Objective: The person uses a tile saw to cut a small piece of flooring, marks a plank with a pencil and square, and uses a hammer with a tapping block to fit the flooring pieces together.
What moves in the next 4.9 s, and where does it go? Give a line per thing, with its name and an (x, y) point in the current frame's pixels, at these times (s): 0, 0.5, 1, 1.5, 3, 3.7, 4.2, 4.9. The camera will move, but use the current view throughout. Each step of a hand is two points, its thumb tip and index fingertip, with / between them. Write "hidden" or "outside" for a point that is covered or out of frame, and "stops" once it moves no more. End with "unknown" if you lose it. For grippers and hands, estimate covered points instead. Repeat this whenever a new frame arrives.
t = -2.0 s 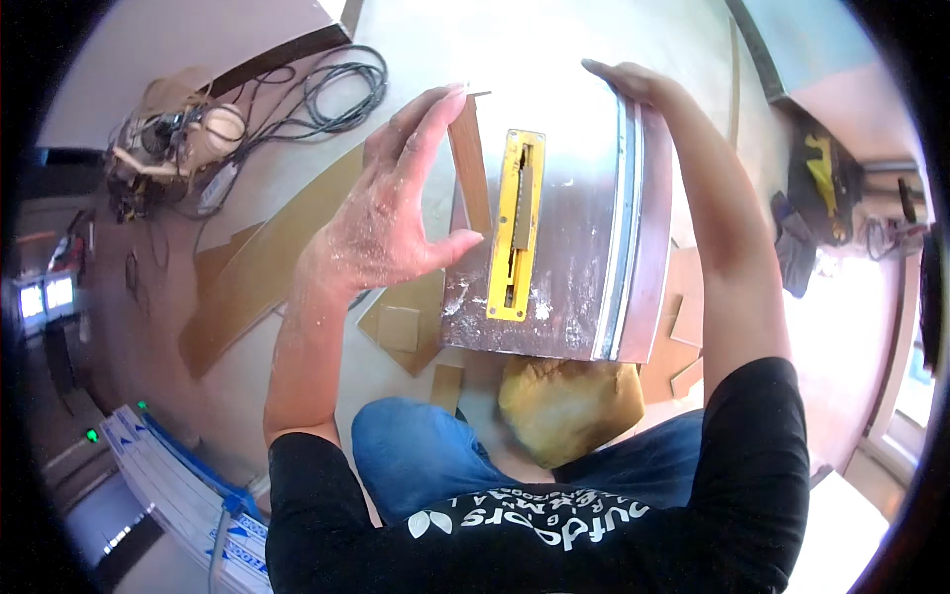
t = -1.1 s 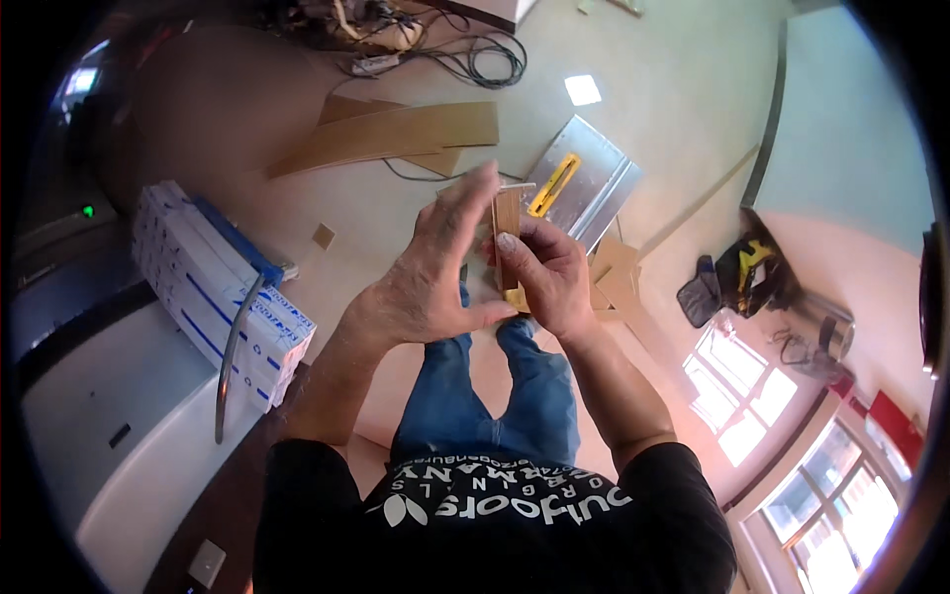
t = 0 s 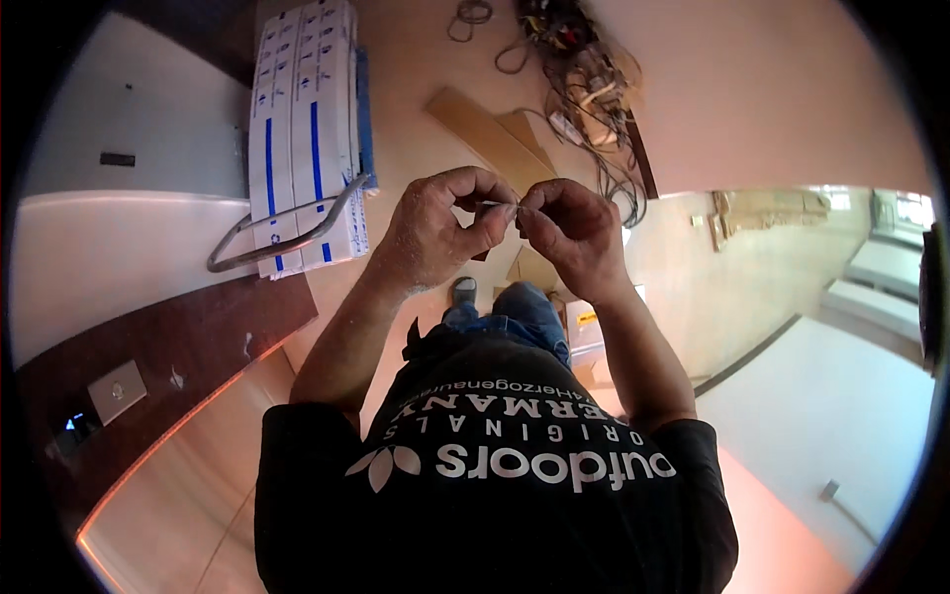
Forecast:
small narrow wood-look flooring strip: (485, 226) (449, 42) outside outside hidden hidden (121, 33) (79, 127)
left hand: (506, 210)/(506, 204) (452, 28)/(452, 28) outside outside unknown
right hand: (525, 221)/(524, 210) (472, 25)/(468, 26) outside outside unknown

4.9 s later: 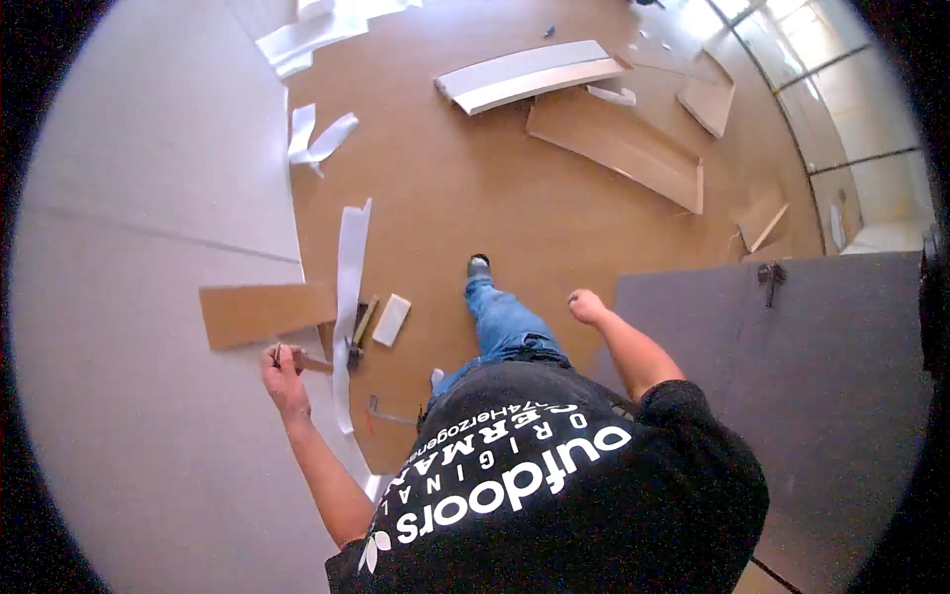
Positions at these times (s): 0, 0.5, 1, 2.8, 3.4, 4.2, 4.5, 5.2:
small narrow wood-look flooring strip: (307, 361) (370, 379) (283, 155) hidden hidden hidden hidden outside
blue utility knife: (549, 31) (549, 31) (549, 31) (549, 31) (544, 35) (506, 15) outside outside
left hand: (287, 350)/(291, 352) (375, 352)/(376, 362) (306, 127)/(307, 134) outside outside outside outside outside
right hand: (567, 305)/(565, 304) (550, 201)/(546, 203) (492, 87)/(493, 93) outside (557, 14)/(557, 18) outside outside outside

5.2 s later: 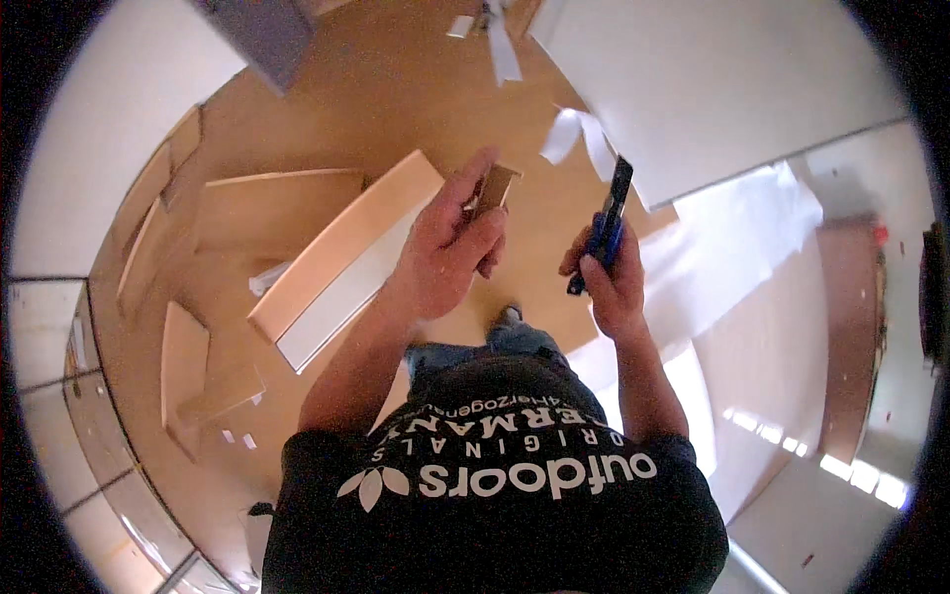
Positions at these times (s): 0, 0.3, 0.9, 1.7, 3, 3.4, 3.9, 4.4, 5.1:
small narrow wood-look flooring strip: (494, 193) (633, 155) (638, 22) outside outside outside outside outside outside
blue utility knife: (604, 230) (688, 217) (641, 34) outside outside outside outside outside outside
left hand: (496, 217)/(487, 155) (635, 175)/(633, 126) (624, 26)/(640, 15) outside outside outside outside outside outside
right hand: (585, 259)/(596, 214) (655, 240)/(668, 202) (643, 85)/(661, 44) (629, 22)/outside outside outside outside (422, 5)/(421, 7) outside/(429, 3)

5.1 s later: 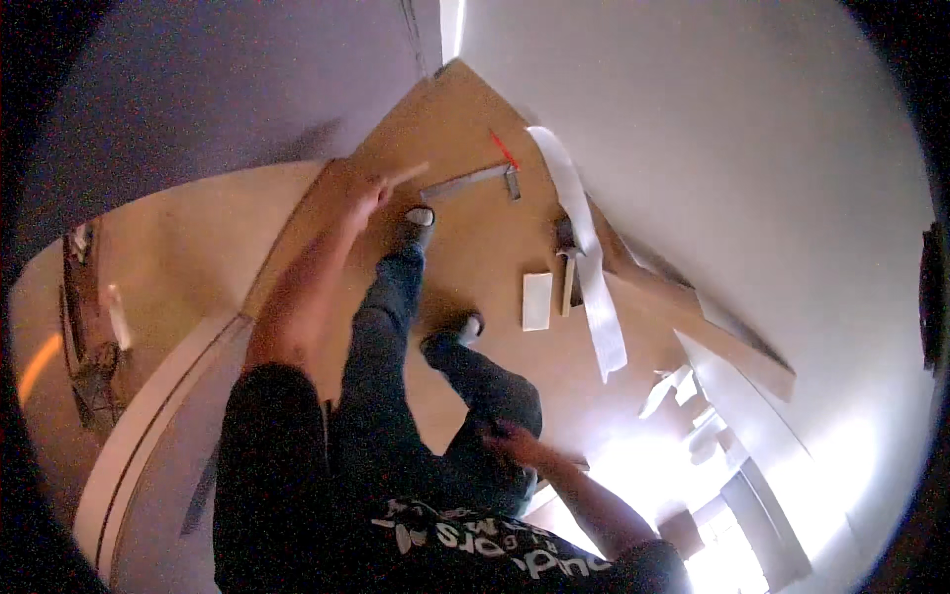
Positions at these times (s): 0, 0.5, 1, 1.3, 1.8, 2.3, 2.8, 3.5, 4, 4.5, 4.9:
small narrow wood-look flooring strip: (405, 175) (476, 84) (478, 77) (461, 67) stops
blue utility knife: (494, 431) (488, 204) (475, 194) stops
left hand: (387, 186)/(387, 193) (461, 93)/(463, 91) (463, 86)/(461, 81) (446, 80)/(444, 76) (441, 83)/(440, 80) (449, 80)/(449, 78) (444, 80)/(442, 77) (441, 82)/(438, 75) (442, 81)/(443, 83) stops
right hand: (486, 427)/(491, 412) (492, 222)/(497, 218) (528, 163)/(533, 159) (533, 165)/(536, 165) (526, 165)/(530, 169) (533, 161)/(538, 166) stops

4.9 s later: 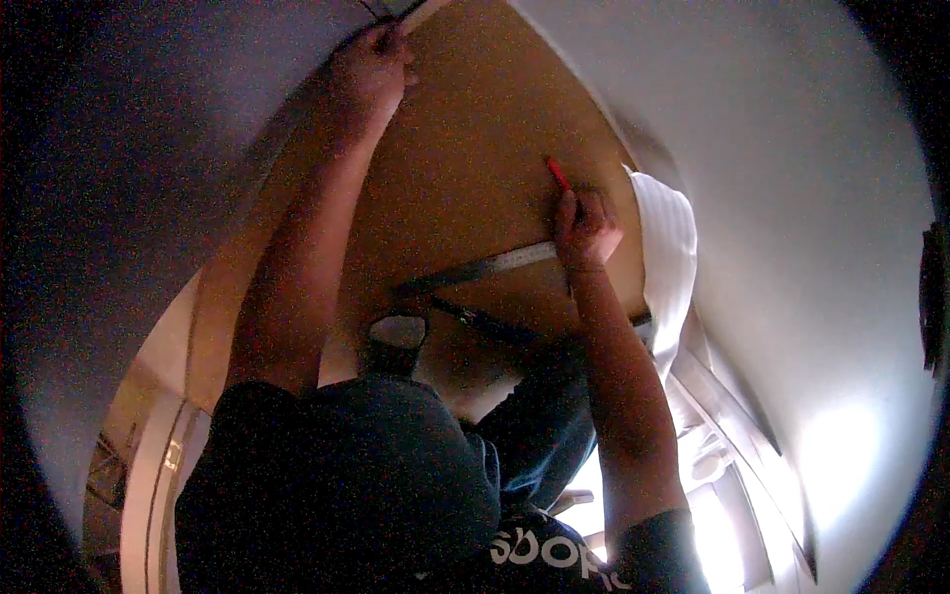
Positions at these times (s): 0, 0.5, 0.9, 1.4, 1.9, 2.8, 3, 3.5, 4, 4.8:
small narrow wood-look flooring strip: (423, 13) (412, 23) (413, 27) (417, 21) (430, 8) (438, 7) (438, 7) (445, 6) (451, 5) (479, 133)
left hand: (402, 30)/(406, 37) (402, 36)/(400, 41) (399, 46)/(393, 39) (398, 50)/(386, 35) (422, 73)/(400, 38) (403, 36)/(414, 38) (401, 31)/(414, 33) (414, 34)/(418, 31) (420, 37)/(422, 38) (449, 105)/(454, 91)

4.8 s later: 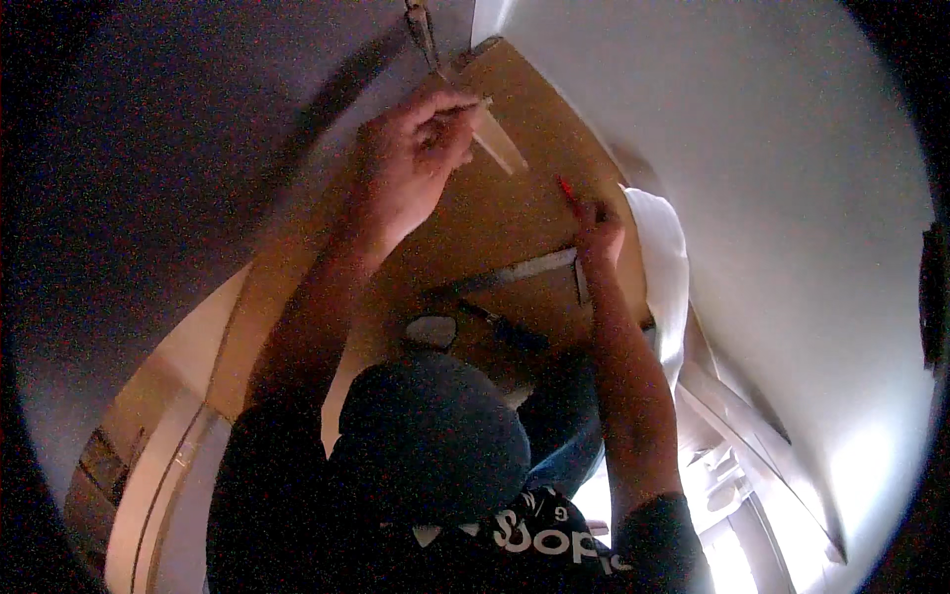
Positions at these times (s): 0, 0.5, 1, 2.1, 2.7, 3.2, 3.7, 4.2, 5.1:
small narrow wood-look flooring strip: (494, 141) (594, 314) (634, 448) hidden hidden hidden hidden hidden hidden
left hand: (472, 119)/(475, 110) (626, 329)/(622, 309) (664, 457)/(680, 434) unknown
right hand: (582, 206)/(588, 209) (640, 336)/(639, 307) (690, 455)/(693, 424) unknown

